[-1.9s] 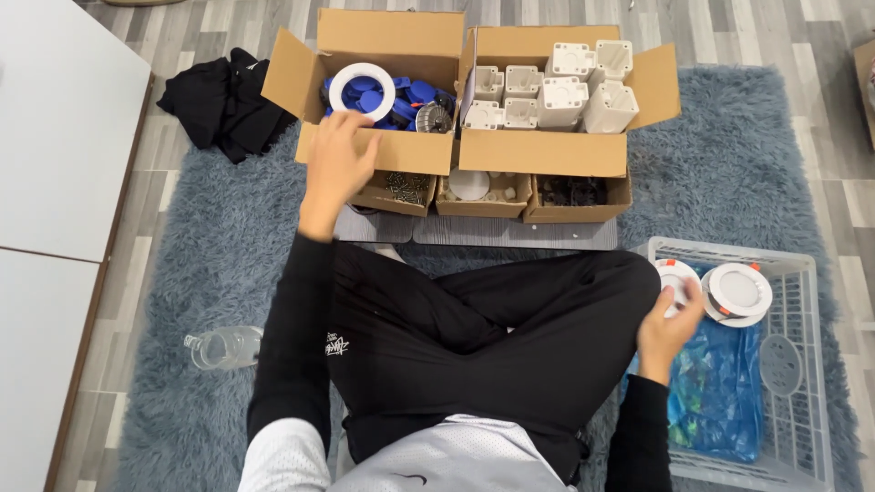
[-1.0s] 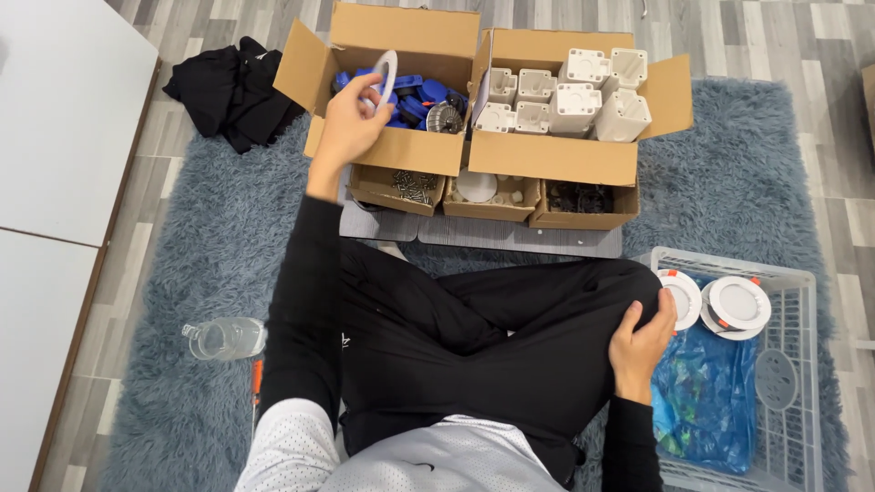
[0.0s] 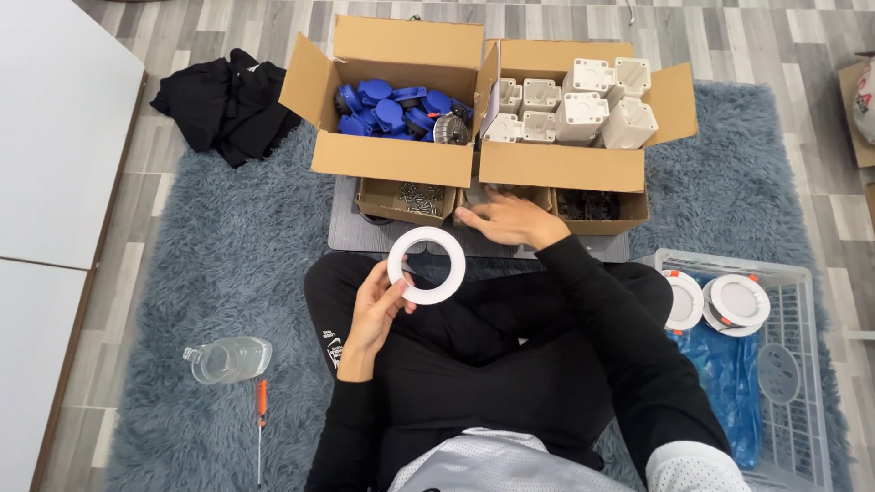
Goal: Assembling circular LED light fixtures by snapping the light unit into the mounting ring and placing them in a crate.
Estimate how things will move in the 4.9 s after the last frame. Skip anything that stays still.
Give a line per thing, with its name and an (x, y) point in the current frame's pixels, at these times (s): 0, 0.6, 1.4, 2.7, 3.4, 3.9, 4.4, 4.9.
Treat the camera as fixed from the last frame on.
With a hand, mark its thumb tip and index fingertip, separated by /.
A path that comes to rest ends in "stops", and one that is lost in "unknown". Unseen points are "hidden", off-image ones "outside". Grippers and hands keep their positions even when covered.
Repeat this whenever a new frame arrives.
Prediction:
white mounting ring: (427, 265) (440, 239) (496, 236) (495, 263) (492, 202) (489, 196) stops
frosted white diffuser disc: (493, 196) (499, 200) (501, 237) (495, 266) (493, 203) (490, 196) stops
left hand: (403, 281)/(405, 257) (420, 259)/(413, 231) (476, 254)/(468, 225) (480, 270)/(468, 254) (507, 241)/(480, 173) (502, 234)/(480, 167) (507, 236)/(483, 165) (433, 135)/(418, 108)
right hand: (458, 209)/(470, 219) (512, 203)/(504, 200) (509, 225)/(516, 214) (508, 256)/(511, 231) (541, 230)/(540, 203) (508, 258)/(507, 245) (496, 257)/(499, 237) (499, 270)/(500, 251)

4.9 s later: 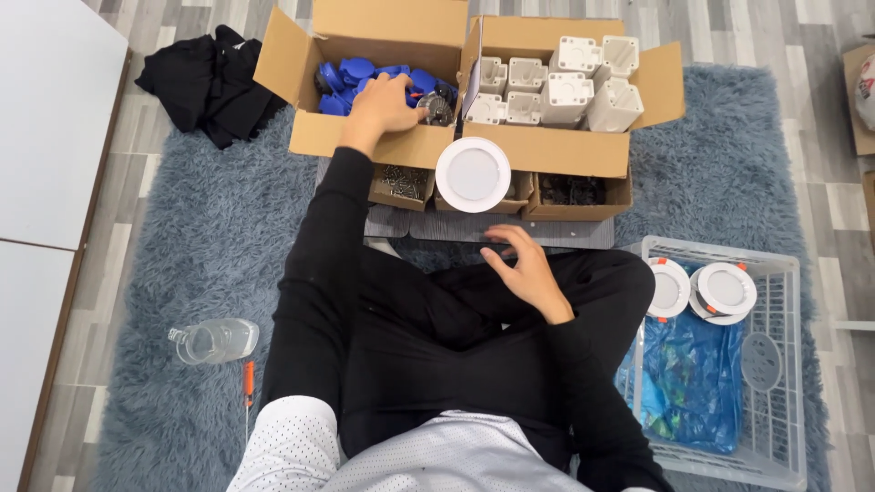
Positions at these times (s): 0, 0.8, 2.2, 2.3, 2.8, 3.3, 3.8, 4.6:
gray finned LED unit with orange clips: (435, 109) (434, 104) (425, 187) (433, 207) (479, 216) (464, 177) stops
left hand: (422, 113)/(406, 84) (443, 117)/(410, 94) (422, 183)/(416, 137) (434, 200)/(432, 153) (481, 217)/(464, 197) (465, 171)/(463, 156) (458, 176)/(457, 166) (462, 199)/(478, 156)
right hand: (485, 255)/(486, 235) (488, 267)/(488, 252) (496, 235)/(505, 195) (493, 239)/(509, 188) (525, 210)/(530, 191) (505, 172)/(501, 155) (492, 182)/(491, 167) (492, 181)/(494, 165)

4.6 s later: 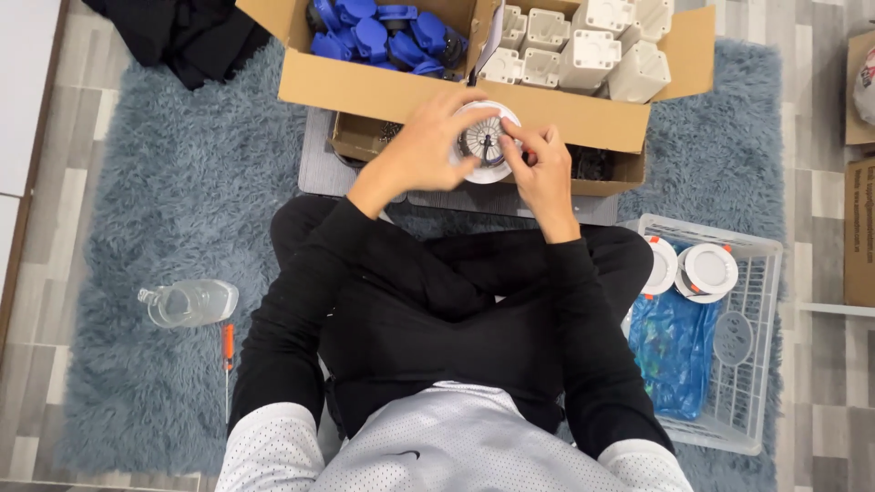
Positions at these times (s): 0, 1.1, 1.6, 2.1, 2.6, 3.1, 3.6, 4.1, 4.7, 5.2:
white mounting ring: (484, 142) (507, 271) (496, 287) (484, 287) (457, 352) (466, 338) (465, 337) (466, 333) (464, 333) (477, 329)
frosted white diffuser disc: (488, 137) (488, 137) (488, 137) (488, 137) (488, 137) (457, 257) (465, 356) (466, 347) (467, 346) (479, 342)
gray finned LED unit with orange clips: (484, 141) (493, 281) (487, 285) (416, 275) (390, 371) (365, 378) stops
left hand: (470, 161)/(494, 114) (495, 306)/(510, 246) (494, 311)/(499, 252) (416, 295)/(419, 239) (388, 388)/(407, 337) (452, 269)/(460, 242) (454, 370)/(471, 339) (463, 362)/(471, 327) (466, 342)/(472, 328) (431, 364)/(433, 325)
right hand: (502, 144)/(505, 127) (488, 290)/(520, 230) (517, 277)/(515, 231) (506, 283)/(508, 246) (463, 335)/(451, 314) (476, 323)/(468, 307) (488, 311)/(473, 301) (486, 311)/(472, 301) (485, 311)/(472, 300) (491, 299)/(483, 294)

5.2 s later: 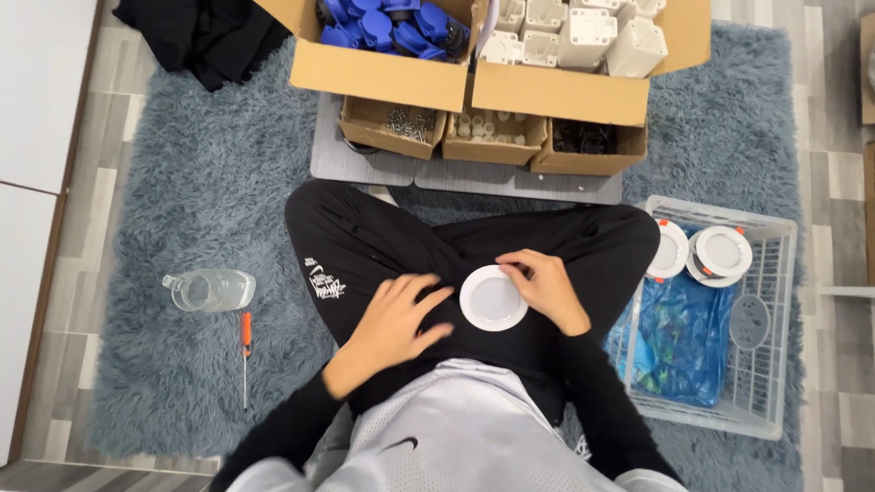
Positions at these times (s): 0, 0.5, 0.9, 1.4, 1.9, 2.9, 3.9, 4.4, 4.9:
white mounting ring: (494, 298) (521, 129) (506, 96) (509, 88) (510, 96) (513, 104) (497, 116) stops
frosted white diffuser disc: (494, 298) (519, 128) (504, 94) (510, 84) (516, 99) (519, 102) hidden hidden hidden
gray finned LED unit with orange clips: (387, 339) (390, 344) (408, 310) (484, 148) (504, 68) (504, 57) (507, 91) (500, 103) (501, 103)
left hand: (449, 330)/(449, 292) (400, 360)/(398, 337) (424, 320)/(428, 291) (467, 147)/(458, 126) (488, 63)/(474, 67) (479, 58)/(494, 58) (493, 99)/(483, 89) (488, 111)/(478, 102) (489, 111)/(480, 102)
right hand: (507, 268)/(499, 264) (557, 101)/(554, 90) (546, 79)/(541, 72) (535, 77)/(535, 64) (557, 66)/(542, 62) (505, 124)/(541, 59) (529, 99)/(530, 90) (518, 107)/(515, 98) (518, 108)/(517, 97)

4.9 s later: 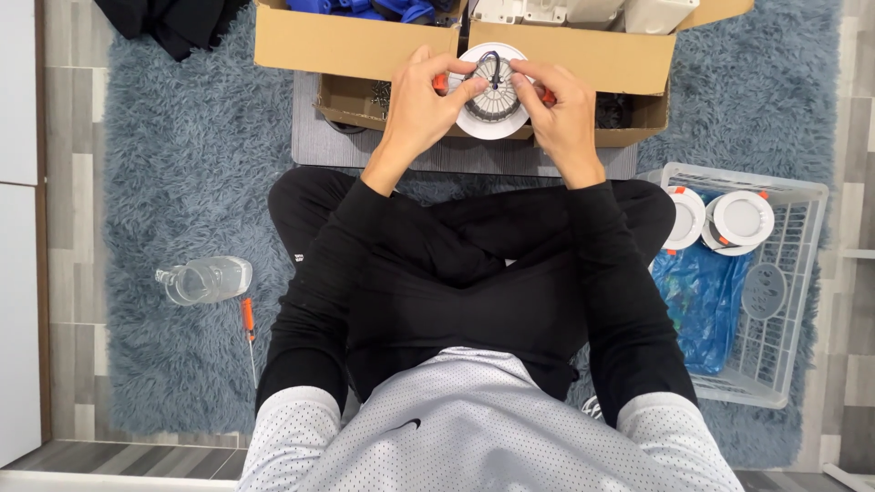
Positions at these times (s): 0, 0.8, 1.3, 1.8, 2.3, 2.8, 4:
white mounting ring: (491, 92) (496, 95) (502, 95) (509, 226) (503, 273) (524, 325) (464, 292)
gray finned LED unit with orange clips: (492, 87) (491, 93) (497, 97) (482, 225) (481, 275) (505, 333) (459, 293)
left hand: (482, 85)/(471, 73) (500, 135)/(514, 52) (499, 127)/(510, 58) (496, 262)/(505, 180) (500, 299)/(499, 247) (532, 375)/(527, 329) (441, 290)/(462, 248)
right hand: (516, 80)/(514, 66) (511, 83)/(511, 68) (508, 85)/(513, 68) (478, 288)/(528, 171) (483, 335)/(512, 228) (524, 378)/(529, 301) (504, 292)/(487, 249)

